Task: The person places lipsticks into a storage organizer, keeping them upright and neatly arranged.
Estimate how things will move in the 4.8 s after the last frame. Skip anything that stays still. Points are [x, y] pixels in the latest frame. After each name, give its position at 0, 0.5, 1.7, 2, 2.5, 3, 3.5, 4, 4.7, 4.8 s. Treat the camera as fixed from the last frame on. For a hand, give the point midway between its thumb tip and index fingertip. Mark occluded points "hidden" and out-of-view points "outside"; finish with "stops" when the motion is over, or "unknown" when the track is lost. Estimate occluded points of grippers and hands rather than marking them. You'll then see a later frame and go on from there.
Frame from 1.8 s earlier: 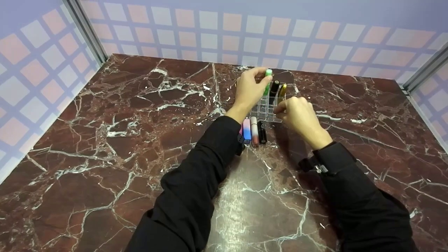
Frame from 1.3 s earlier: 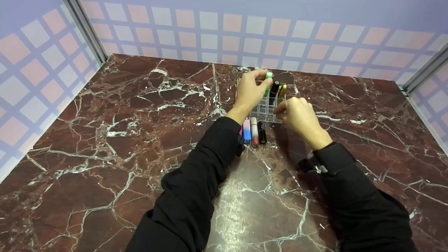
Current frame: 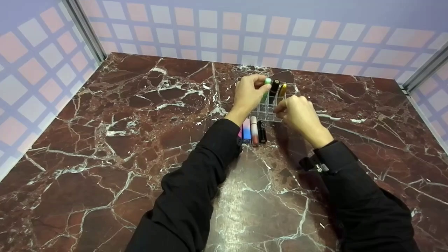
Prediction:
left hand: [266, 80] [266, 82] [265, 81] [263, 81] [246, 84] [225, 102] [229, 110] [230, 111] [229, 115] [230, 115]
right hand: [274, 112] [274, 112] [274, 112] [274, 111] [274, 112] [269, 111] [248, 132] [232, 142] [228, 138] [228, 138]

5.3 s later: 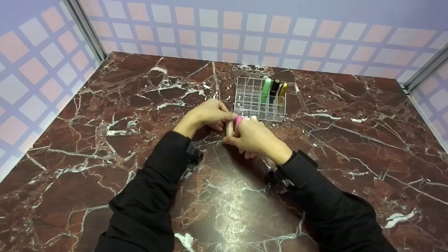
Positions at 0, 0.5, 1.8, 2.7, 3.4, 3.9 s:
beige lipstick tube: [230, 127] [229, 128] [231, 120] [234, 115] [236, 111] [241, 99]
left hand: [232, 117] [231, 117] [232, 108] [234, 104] [235, 101] [240, 90]
right hand: [227, 139] [228, 141] [230, 135] [232, 131] [234, 126] [240, 114]

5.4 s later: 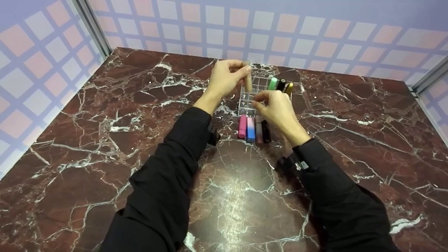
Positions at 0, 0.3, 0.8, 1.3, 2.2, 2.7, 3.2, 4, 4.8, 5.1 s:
left hand: [247, 65] [247, 62] [250, 67] [250, 72] [248, 77] [247, 77] [244, 81] [240, 86] [240, 91] [240, 93]
right hand: [251, 100] [254, 103] [259, 108] stops

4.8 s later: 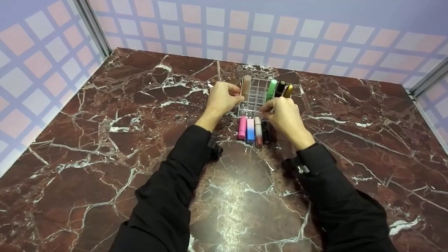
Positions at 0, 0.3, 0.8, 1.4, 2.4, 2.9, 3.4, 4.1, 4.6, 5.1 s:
pink lipstick tube: [242, 128] [242, 128] [242, 128] [242, 128] [241, 129] [240, 131] [240, 129] [242, 122] [243, 117] [245, 114]
left hand: [240, 92] [240, 95] [240, 98] [239, 112] [238, 125] [238, 126] [238, 124] [240, 117] [241, 112] [243, 110]
right hand: [258, 110] [258, 110] [258, 111] [248, 116] [242, 137] [242, 137] [243, 137] [242, 134] [244, 130] [245, 128]

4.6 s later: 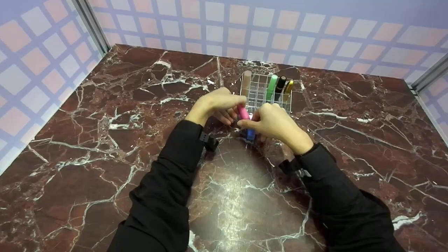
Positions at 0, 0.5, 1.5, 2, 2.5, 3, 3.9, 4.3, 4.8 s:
pink lipstick tube: [244, 113] [245, 110] [248, 107] [248, 105] [251, 100] [251, 95] [257, 83] [260, 80] [258, 78]
left hand: [241, 108] [243, 106] [246, 101] [247, 98] [249, 89] [249, 82] [257, 71] stops
right hand: [244, 126] [245, 124] [246, 121] [246, 118] [249, 113] [252, 110] [255, 101] [257, 97] [258, 101]

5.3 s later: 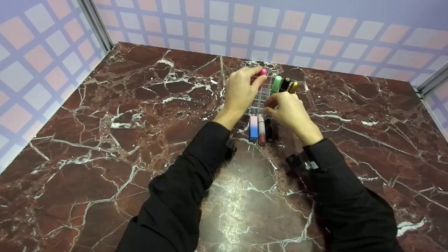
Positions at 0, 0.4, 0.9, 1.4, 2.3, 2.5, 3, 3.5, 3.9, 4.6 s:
left hand: [262, 71] [262, 75] [262, 77] [261, 79] [257, 82] [256, 83] [250, 88] [250, 104] [250, 111] [251, 112]
right hand: [262, 107] [264, 107] [263, 106] [264, 107] [264, 107] [263, 107] [263, 108] [260, 118] [254, 130] [253, 135]

